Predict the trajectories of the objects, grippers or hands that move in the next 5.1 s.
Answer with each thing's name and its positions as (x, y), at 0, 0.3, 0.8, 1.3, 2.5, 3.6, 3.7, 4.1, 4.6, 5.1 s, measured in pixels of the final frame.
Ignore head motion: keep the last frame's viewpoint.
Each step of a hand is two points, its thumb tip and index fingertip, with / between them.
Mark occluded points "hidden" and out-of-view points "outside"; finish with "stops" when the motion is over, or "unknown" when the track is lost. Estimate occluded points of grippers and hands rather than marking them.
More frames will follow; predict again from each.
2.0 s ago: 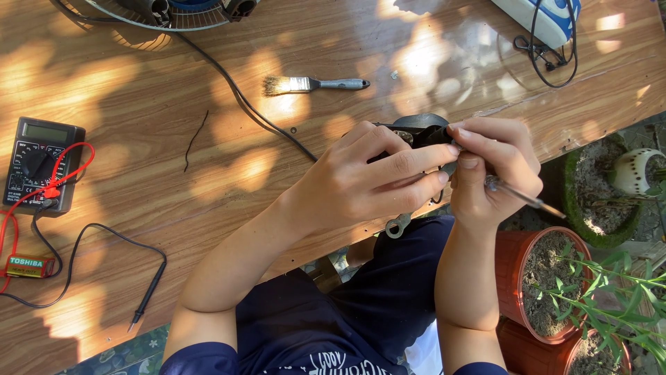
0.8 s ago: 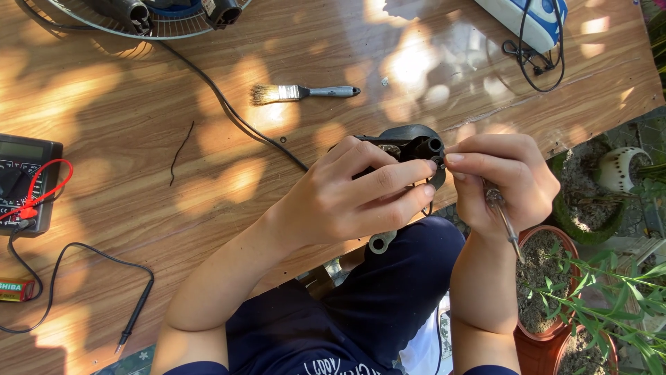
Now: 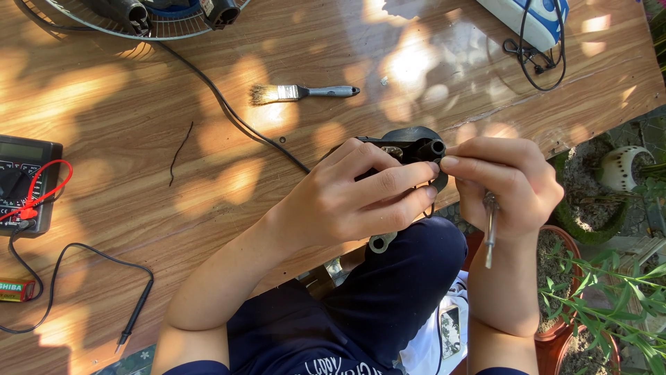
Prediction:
black fan neck housing with orange knob: (407, 147) (408, 148) (388, 126) (401, 126) (407, 132) (396, 121) (394, 118) (379, 110) (338, 141) (338, 143)
grey plastic link arm: (385, 237) (383, 232) (372, 186) (383, 189) (388, 224) (390, 194) (388, 194) (367, 168) (323, 134) (300, 149)
clear-handled tester screwdriver: (490, 227) (483, 231) (514, 217) (473, 182) (473, 192) (461, 166) (470, 162) (420, 158) (357, 173) (354, 186)
left hand: (418, 178)/(423, 196) (417, 182)/(422, 193) (394, 167)/(402, 161) (399, 165)/(411, 167) (421, 174)/(428, 178) (408, 163)/(416, 161) (403, 159)/(414, 159) (383, 151)/(391, 143) (345, 120)/(345, 112) (318, 140)/(309, 133)
right hand: (463, 169)/(450, 166) (460, 172)/(445, 163) (466, 180)/(458, 171) (422, 168)/(416, 169) (415, 172)/(421, 173) (415, 149)/(416, 152) (431, 146)/(423, 153) (383, 158)/(381, 129) (316, 186)/(334, 149) (307, 192)/(345, 169)

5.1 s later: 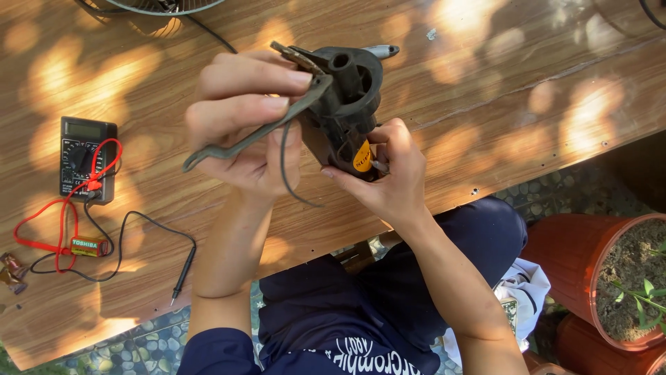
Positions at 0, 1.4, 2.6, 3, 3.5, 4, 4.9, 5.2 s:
black fan neck housing with orange knob: (344, 117) (379, 140) (364, 128) (382, 119) (406, 132) (422, 142) (393, 133) (393, 137)
grey plastic link arm: (262, 130) (298, 252) (247, 109) (282, 160) (278, 164) (272, 169) stops
clear-handled tester screwdriver: (379, 165) hidden (384, 170) (410, 165) (442, 154) (466, 155) (439, 158) (437, 159)
left hand: (283, 118)/(274, 110) (319, 207)/(343, 213) (275, 126)/(275, 113) (281, 177)/(277, 172) (339, 155)/(331, 122) (407, 206)/(391, 142) (388, 155)/(368, 123) (392, 161)/(368, 127)
right hand: (325, 171)/(369, 145) (352, 164)/(370, 171) (340, 185)/(370, 151) (371, 172)/(365, 141) (433, 164)/(396, 142) (429, 148)/(391, 129) (423, 193)/(400, 184) (411, 170)/(378, 161)

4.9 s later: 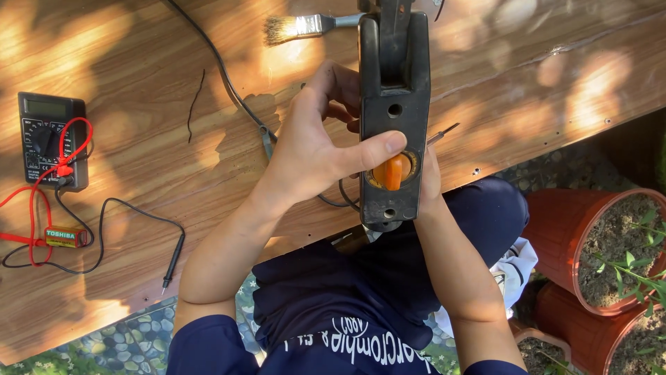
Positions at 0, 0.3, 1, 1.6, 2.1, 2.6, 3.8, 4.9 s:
black fan neck housing with orange knob: (394, 109) (399, 116) (348, 96) (303, 79) (310, 81) (317, 83) (342, 84) (333, 90)
clear-handled tester screwdriver: (438, 135) (442, 139) (421, 159) (515, 120) (456, 134) (391, 170) (460, 181) (432, 171)
small silver screw: hidden hidden hidden hidden hidden hidden (373, 165) (346, 150)
left hand: (398, 137)/(373, 100) (402, 144)/(374, 105) (355, 112)/(320, 82) (295, 51)/(277, 46) unknown
right hand: (421, 173)/(397, 163) (415, 151)/(379, 141) (402, 160)/(364, 143) (464, 106)/(456, 95) (425, 133)/(427, 126) (386, 155)/(382, 155) (405, 182)/(410, 181) (391, 155)/(396, 155)

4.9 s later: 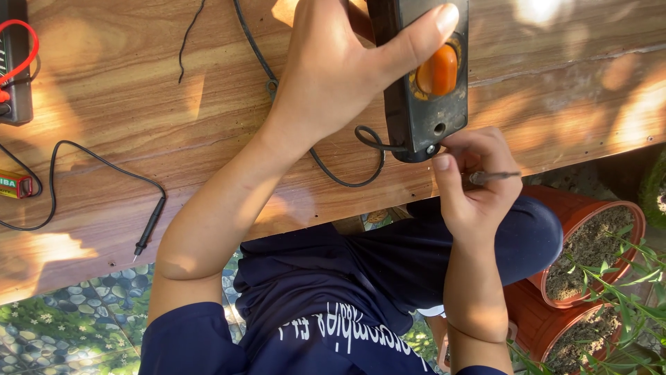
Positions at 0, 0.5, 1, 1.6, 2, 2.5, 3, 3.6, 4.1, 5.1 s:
black fan neck housing with orange knob: (425, 57) (412, 57) (406, 47) (356, 46) (340, 44) (369, 57) (427, 82) (562, 90) (623, 134) (448, 118)
clear-handled tester screwdriver: (491, 177) (447, 183) (555, 159) (540, 159) (529, 159) (431, 132) (527, 172) (585, 155) (636, 180) hidden
small silver screw: (431, 149) (415, 147) (478, 147) (491, 147) (483, 147) hidden hidden (483, 165) hidden hidden
left hand: (449, 14)/(387, 36) (436, 15)/(386, 41) outside outside (309, 13)/(323, 15) unknown
right hand: (445, 148)/(447, 147) (433, 136)/(432, 142) (488, 142)/(484, 144) (473, 141)/(471, 141) (462, 140)/(463, 140) (419, 126)/(432, 136) (465, 181)/(507, 96) (536, 168)/(516, 103) (592, 191)/(576, 108) (396, 163)/(407, 121)

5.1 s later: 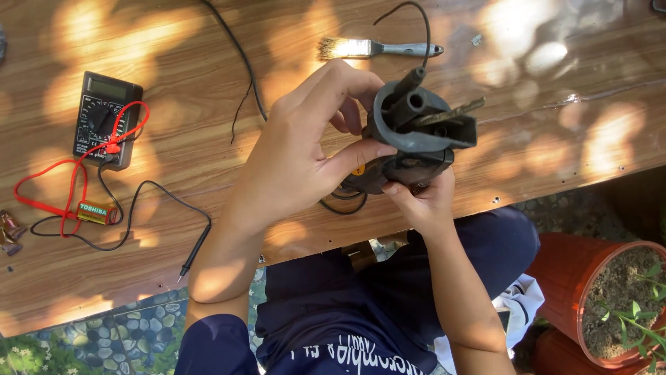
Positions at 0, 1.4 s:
black fan neck housing with orange knob: (411, 141) (397, 110)
left hand: (394, 144)/(385, 99) (371, 134)/(350, 34)
right hand: (387, 183)/(394, 155) (368, 164)/(405, 126)

